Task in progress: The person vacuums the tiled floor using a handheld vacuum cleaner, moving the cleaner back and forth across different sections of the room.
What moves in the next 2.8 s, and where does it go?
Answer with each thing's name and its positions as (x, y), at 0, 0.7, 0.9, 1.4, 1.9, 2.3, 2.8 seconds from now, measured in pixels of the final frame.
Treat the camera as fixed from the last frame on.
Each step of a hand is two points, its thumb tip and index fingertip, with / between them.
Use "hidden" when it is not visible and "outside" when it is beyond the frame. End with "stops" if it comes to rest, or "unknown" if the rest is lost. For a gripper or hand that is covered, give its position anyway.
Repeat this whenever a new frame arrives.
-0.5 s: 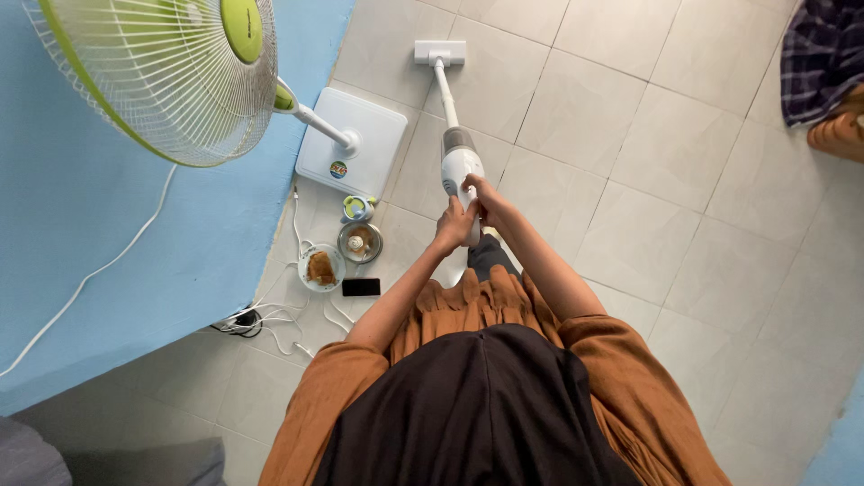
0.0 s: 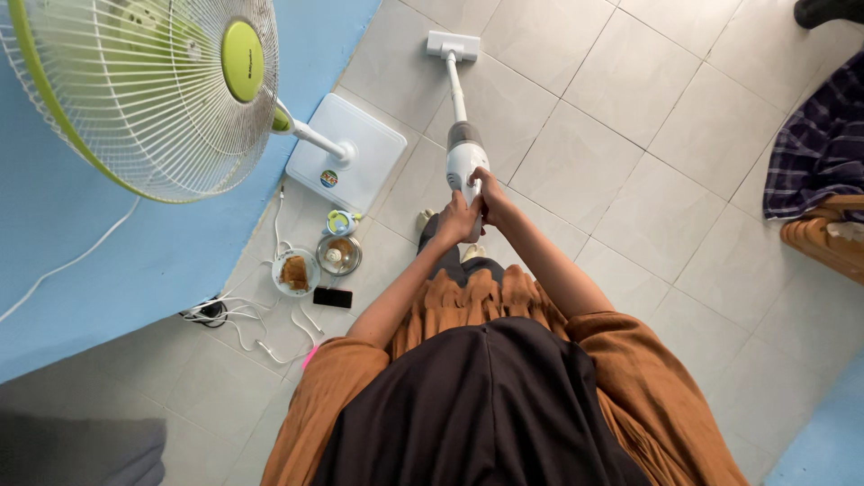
white stick vacuum cleaner: (464, 151) (453, 104) (450, 90) outside outside outside outside
left hand: (482, 194)/(463, 201) (466, 152)/(446, 159) (464, 138)/(441, 142) (440, 13)/(423, 9) outside outside outside
right hand: (472, 178)/(467, 190) (456, 135)/(455, 153) (452, 121)/(446, 142) outside/(443, 36) outside outside outside

